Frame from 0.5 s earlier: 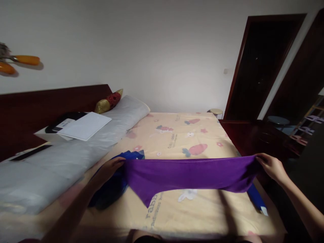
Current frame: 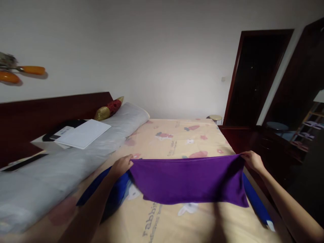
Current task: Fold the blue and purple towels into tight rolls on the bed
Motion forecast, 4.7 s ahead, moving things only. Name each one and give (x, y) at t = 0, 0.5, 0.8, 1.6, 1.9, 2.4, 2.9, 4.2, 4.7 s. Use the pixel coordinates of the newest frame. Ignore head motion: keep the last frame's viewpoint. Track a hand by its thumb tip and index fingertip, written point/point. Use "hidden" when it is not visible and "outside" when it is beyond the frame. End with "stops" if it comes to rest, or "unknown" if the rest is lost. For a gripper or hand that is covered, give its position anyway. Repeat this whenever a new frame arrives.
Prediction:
purple towel: (188, 180) (183, 159) (184, 181) (187, 197) (187, 199) stops
left hand: (130, 161)/(133, 161) (122, 155)/(122, 154) (121, 204)/(126, 201) (116, 231)/(121, 232) (115, 233)/(120, 234) (135, 219)/(135, 223) (180, 207)/(182, 195) (150, 187)/(150, 182) (150, 172)/(149, 172)
right hand: (242, 155)/(240, 155) (242, 149)/(240, 148) (240, 187)/(238, 187) (251, 227)/(252, 234) (253, 232)/(258, 240) (241, 221)/(239, 223) (196, 210)/(195, 197) (224, 186)/(224, 179) (225, 172)/(227, 174)

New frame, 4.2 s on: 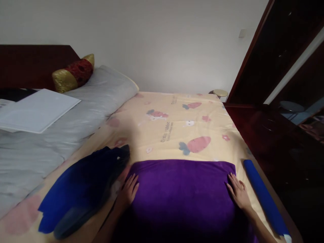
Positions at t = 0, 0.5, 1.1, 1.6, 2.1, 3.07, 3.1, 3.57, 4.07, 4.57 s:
left hand: (137, 185)/(137, 176) (138, 164)/(137, 164) (135, 159)/(135, 159) (181, 168)/(182, 158) (143, 165)/(138, 159) (141, 167)/(136, 160) (141, 166)/(136, 160) (176, 192)/(177, 179) unknown
right hand: (230, 185)/(230, 175) (230, 165)/(232, 166) (233, 160)/(233, 161) (190, 170)/(188, 160) (226, 172)/(229, 163) (227, 170)/(231, 162) (227, 170)/(230, 162) (194, 192)/(194, 179) (219, 200)/(226, 187) (214, 216)/(216, 200)

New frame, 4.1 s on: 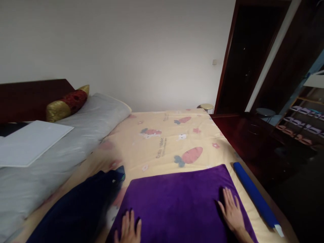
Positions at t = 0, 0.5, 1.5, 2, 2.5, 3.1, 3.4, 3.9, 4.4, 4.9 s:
right hand: (216, 205)/(221, 190) (214, 222)/(213, 206) (213, 222)/(214, 206) (253, 236)/(256, 234) (234, 230)/(232, 219) (229, 221)/(233, 205) (223, 218)/(230, 204) (217, 197)/(221, 186) (186, 197)/(185, 185) (222, 179)/(224, 171)

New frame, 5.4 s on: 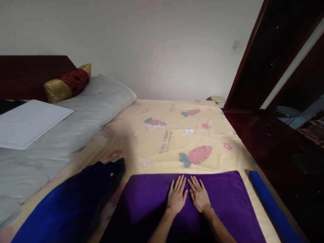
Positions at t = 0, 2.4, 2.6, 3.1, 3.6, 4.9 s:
purple towel: (185, 210) (182, 202) (192, 212) (202, 223) outside outside
left hand: (182, 190)/(184, 177) (186, 170)/(186, 171) (177, 156)/(175, 158) (57, 214)/(63, 189) unknown

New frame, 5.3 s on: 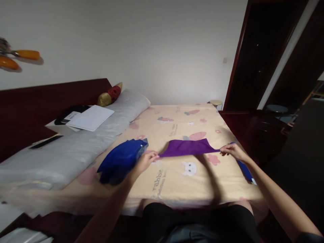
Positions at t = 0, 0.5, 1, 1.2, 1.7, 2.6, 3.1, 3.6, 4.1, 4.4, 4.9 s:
purple towel: (188, 147) (192, 166) (190, 171) stops
left hand: (159, 158)/(157, 159) (166, 187)/(164, 189) (183, 174)/(185, 170) (187, 179)/(188, 170) (174, 181)/(168, 174) (177, 184)/(170, 176) (182, 175)/(180, 167) (187, 168)/(188, 160) (182, 161)/(183, 153) (179, 153)/(178, 147) (175, 151)/(172, 147)
right hand: (221, 151)/(220, 153) (220, 183)/(221, 185) (199, 174)/(196, 170) (192, 180)/(189, 171) (206, 179)/(211, 171) (205, 183)/(211, 174) (197, 174)/(199, 166) (190, 169)/(189, 161) (192, 161)/(193, 154) (192, 154)/(193, 149) (200, 152)/(204, 147)

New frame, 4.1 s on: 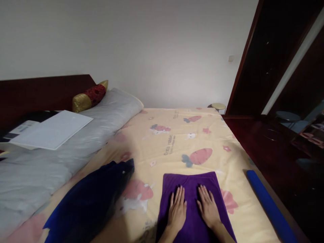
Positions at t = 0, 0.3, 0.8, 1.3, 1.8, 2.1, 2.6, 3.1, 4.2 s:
left hand: (183, 202)/(185, 189) (179, 185)/(177, 175) (173, 182)/(169, 174) (184, 236)/(186, 220) outside/(178, 225) outside outside outside outside
right hand: (198, 202)/(198, 189) (198, 188)/(198, 178) (208, 183)/(212, 174) (199, 240)/(198, 223) outside outside outside outside outside/(228, 242)

